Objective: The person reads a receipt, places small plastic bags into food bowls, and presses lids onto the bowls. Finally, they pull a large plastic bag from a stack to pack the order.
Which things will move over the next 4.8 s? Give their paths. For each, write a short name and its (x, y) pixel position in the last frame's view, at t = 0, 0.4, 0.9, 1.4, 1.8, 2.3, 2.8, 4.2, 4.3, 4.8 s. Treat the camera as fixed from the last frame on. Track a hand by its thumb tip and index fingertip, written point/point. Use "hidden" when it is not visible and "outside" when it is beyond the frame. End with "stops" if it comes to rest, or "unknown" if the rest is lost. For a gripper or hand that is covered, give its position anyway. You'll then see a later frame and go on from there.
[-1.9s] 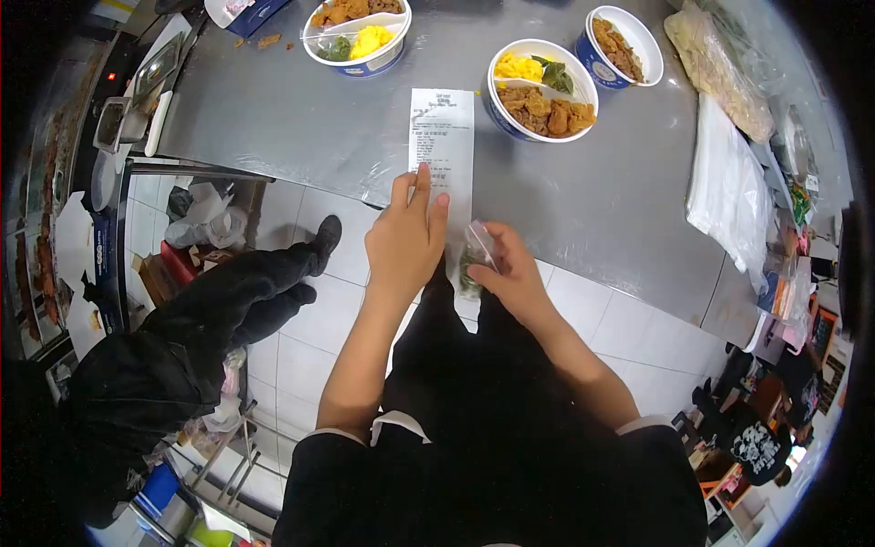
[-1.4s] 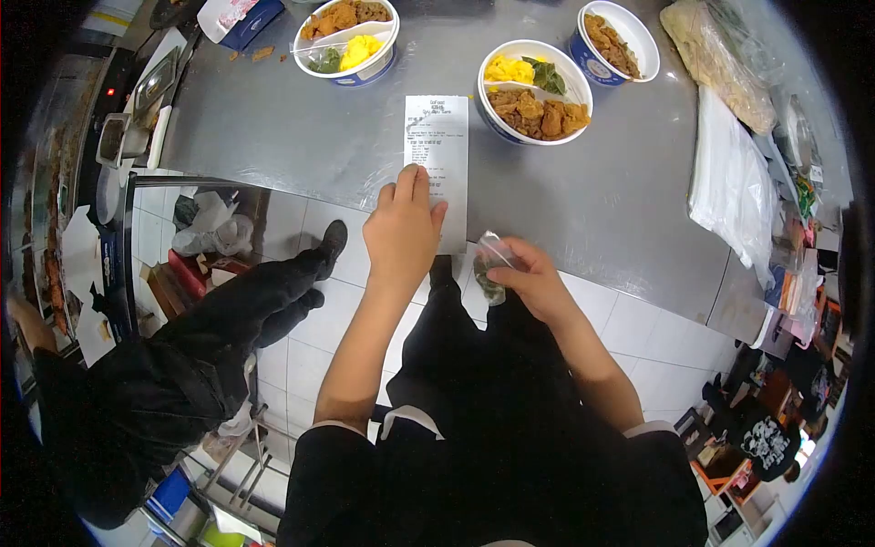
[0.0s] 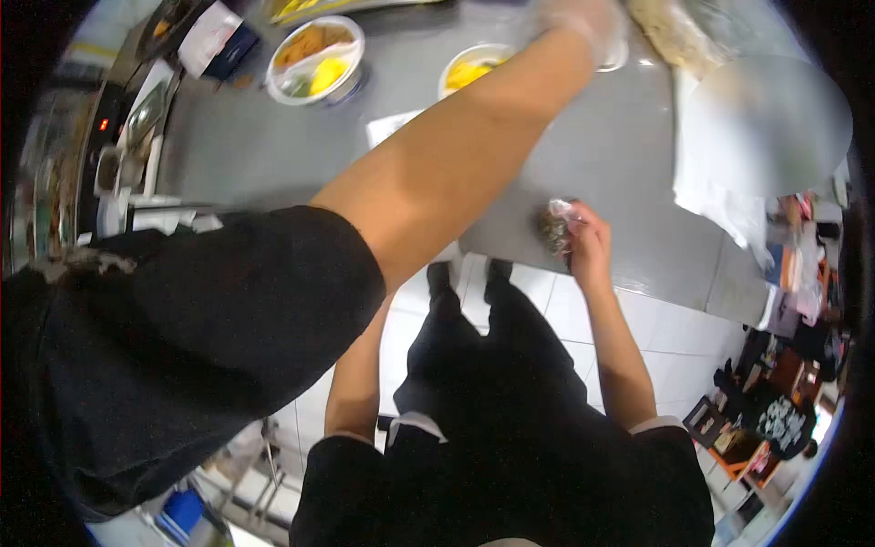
white paper receipt: (396, 131) (401, 129) (399, 133) (409, 133) (487, 243) (482, 245) (483, 243) (594, 301) (592, 305) (594, 312)
small bag of green garnish: (555, 228) (659, 53) (602, 53) (607, 47) stops
left hand: (403, 231)/(390, 215) (584, 22)/(575, 18) (438, 182)/(424, 170) (523, 79)/(500, 59) (472, 239)/(451, 220) (453, 260)/(447, 251) (472, 252)/(470, 255) (594, 344)/(571, 301) (595, 344)/(573, 302) (588, 347)/(568, 308)
right hand: (570, 219)/(557, 210) (665, 56)/(669, 51) (606, 39)/(609, 43) (636, 33)/(644, 37) (503, 212)/(511, 194) (492, 218)/(499, 193) (496, 241)/(498, 207) (607, 292)/(595, 260) (607, 299)/(597, 270) (610, 304)/(604, 272)

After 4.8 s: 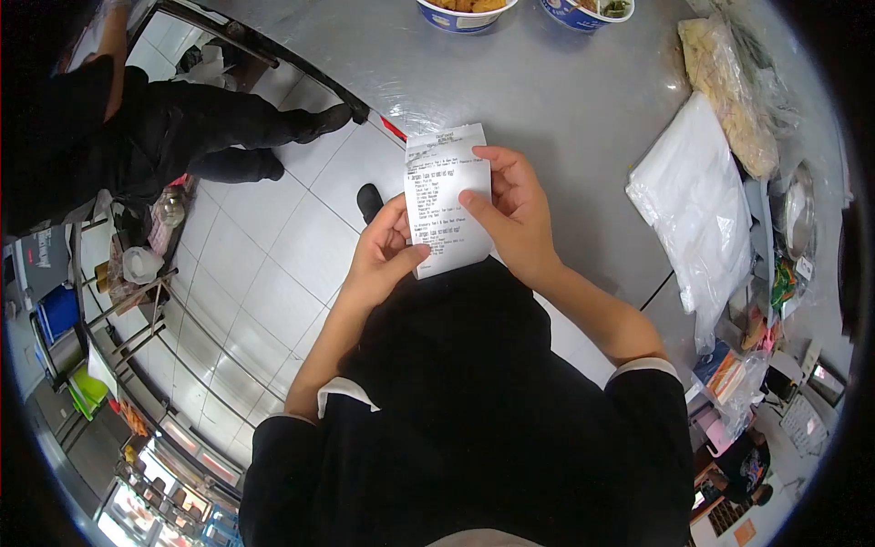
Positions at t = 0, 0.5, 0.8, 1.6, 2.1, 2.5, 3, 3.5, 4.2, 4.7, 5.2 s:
white paper receipt: (447, 201) (417, 186) (415, 187) (414, 182) (353, 201) (333, 220) (358, 205) (370, 209) (377, 208) stops
left hand: (427, 250)/(424, 191) (411, 233)/(405, 176) (404, 224)/(399, 169) (356, 185)/(384, 171) (338, 221)/(342, 216) (320, 236)/(322, 220) (342, 230)/(344, 215) (354, 234)/(358, 217) (370, 240)/(360, 210) (383, 243)/(371, 207) (378, 236)/(367, 204)
right hand: (467, 194)/(474, 152) (445, 213)/(453, 164) (442, 212)/(450, 162) (442, 207)/(447, 156) (382, 226)/(376, 177) (360, 238)/(366, 166) (387, 221)/(399, 152) (400, 224)/(413, 156) (407, 225)/(418, 158) (416, 226)/(427, 158) (412, 220)/(425, 154)

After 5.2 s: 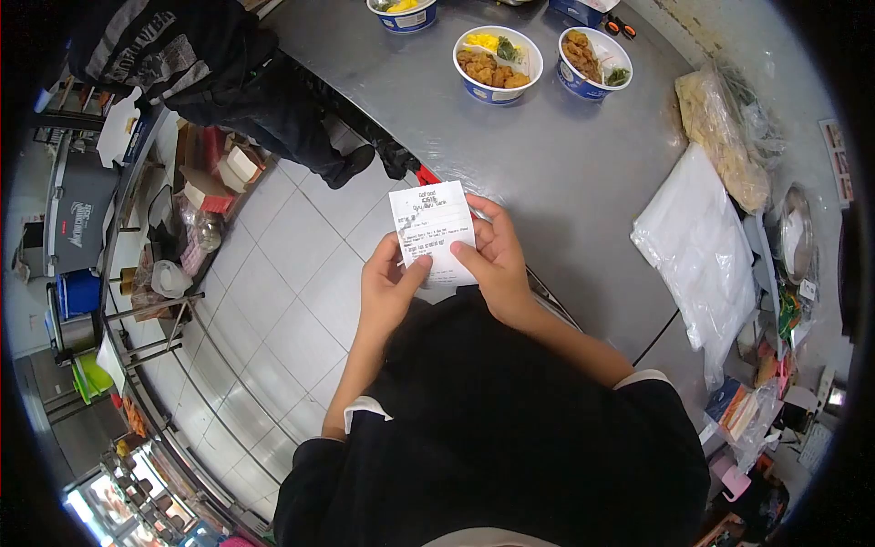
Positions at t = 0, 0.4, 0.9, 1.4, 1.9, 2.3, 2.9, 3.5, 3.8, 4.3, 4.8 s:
white paper receipt: (433, 234) (437, 227) (439, 227) (427, 225) (402, 232) (291, 347) outside outside outside outside outside
small bag of orange sauce: hidden hidden hidden hidden hidden hidden hidden (201, 537) (200, 521) (199, 538) outside
left hand: (427, 258)/(420, 233) (428, 259)/(420, 220) (423, 259)/(421, 221) (425, 244)/(423, 226) (401, 242)/(395, 222) (296, 363)/(280, 343) outside outside outside outside outside
right hand: (456, 245)/(469, 197) (461, 243)/(470, 195) (463, 242)/(474, 192) (449, 242)/(460, 195) (424, 242)/(428, 199) (313, 358)/(297, 319) (299, 529)/(292, 523) (210, 530)/(211, 530) (207, 516)/(205, 512) (205, 529)/(202, 530) outside

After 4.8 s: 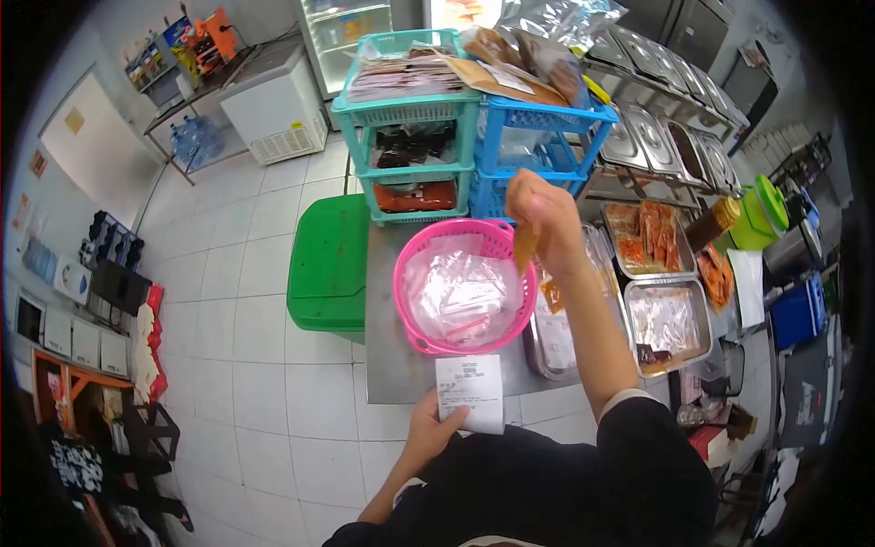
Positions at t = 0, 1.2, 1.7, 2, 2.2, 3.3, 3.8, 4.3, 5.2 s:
white paper receipt: (470, 392) (342, 364) (330, 370) (329, 368) (333, 365) (568, 500) outside hidden hidden
small bag of orange sauce: (525, 243) hidden hidden hidden hidden outside hidden hidden hidden
small bag of dark sauce: hidden hidden (422, 125) (417, 132) (398, 151) (619, 543) hidden hidden hidden
left hand: (464, 410)/(464, 390) (341, 378)/(331, 356) (323, 386)/(320, 361) (323, 383)/(320, 359) (325, 382)/(323, 356) (550, 503)/(573, 460) outside unknown
right hand: (524, 203)/(533, 220) (407, 155)/(407, 152) (433, 131)/(435, 117) (431, 134)/(427, 118) (404, 149)/(413, 143) outside/(626, 546) unknown

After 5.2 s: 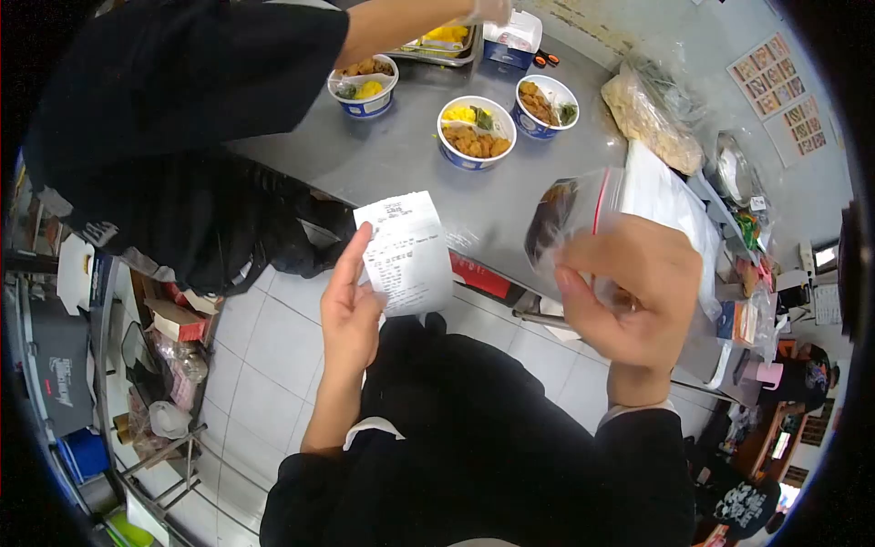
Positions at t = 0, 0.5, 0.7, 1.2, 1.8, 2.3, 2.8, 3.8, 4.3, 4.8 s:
white paper receipt: (406, 254) (424, 171) (408, 161) (392, 161) (387, 159) (389, 162) (369, 177) (373, 161) stops
small bag of orange sauce: (622, 298) (601, 204) (595, 184) (583, 152) (600, 198) (621, 140) (612, 97) (584, 116) (588, 111) (577, 199)
small bag of dark sauce: (571, 219) (530, 146) (510, 150) (547, 108) (567, 162) (593, 100) (582, 69) (560, 97) (558, 90) (549, 186)
left hand: (381, 301)/(368, 228) (405, 187)/(392, 138) (388, 175)/(380, 134) (376, 174)/(362, 142) (368, 164)/(353, 133) (369, 172)/(351, 141) (352, 191)/(331, 160) (360, 196)/(343, 149) (356, 191)/(341, 147) (354, 183)/(341, 139)
right hand: (562, 282)/(579, 265) (551, 169)/(542, 113) (541, 150)/(537, 132) (568, 111)/(566, 116) (581, 163)/(581, 168) (614, 100)/(610, 107) (596, 62)/(593, 67) (566, 87)/(568, 91) (572, 80)/(572, 84) (568, 173)/(563, 174)

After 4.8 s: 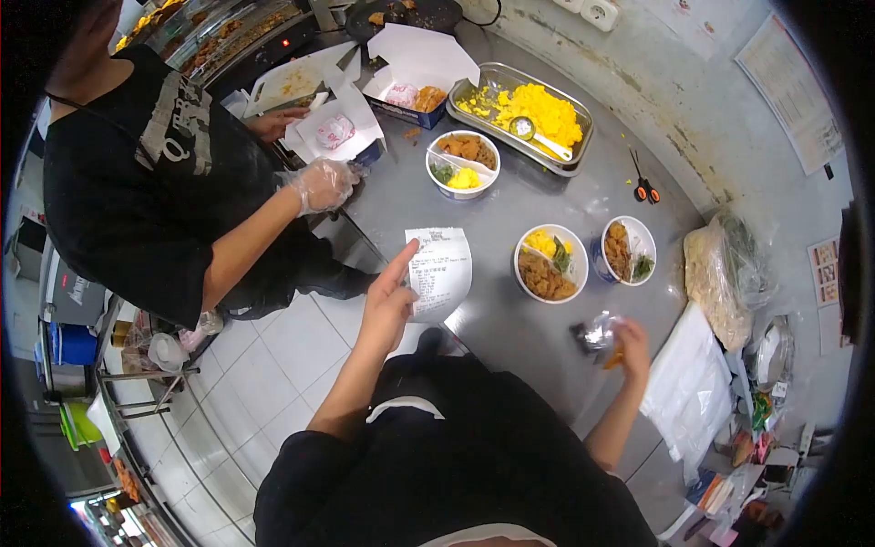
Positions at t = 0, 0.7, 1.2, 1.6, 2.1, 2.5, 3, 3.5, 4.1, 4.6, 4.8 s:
white paper receipt: (439, 275) (426, 265) (427, 261) (428, 261) (429, 261) (430, 261) (436, 256) stops
left hand: (414, 299)/(418, 244) (407, 248)/(409, 222) (411, 243)/(414, 218) unknown

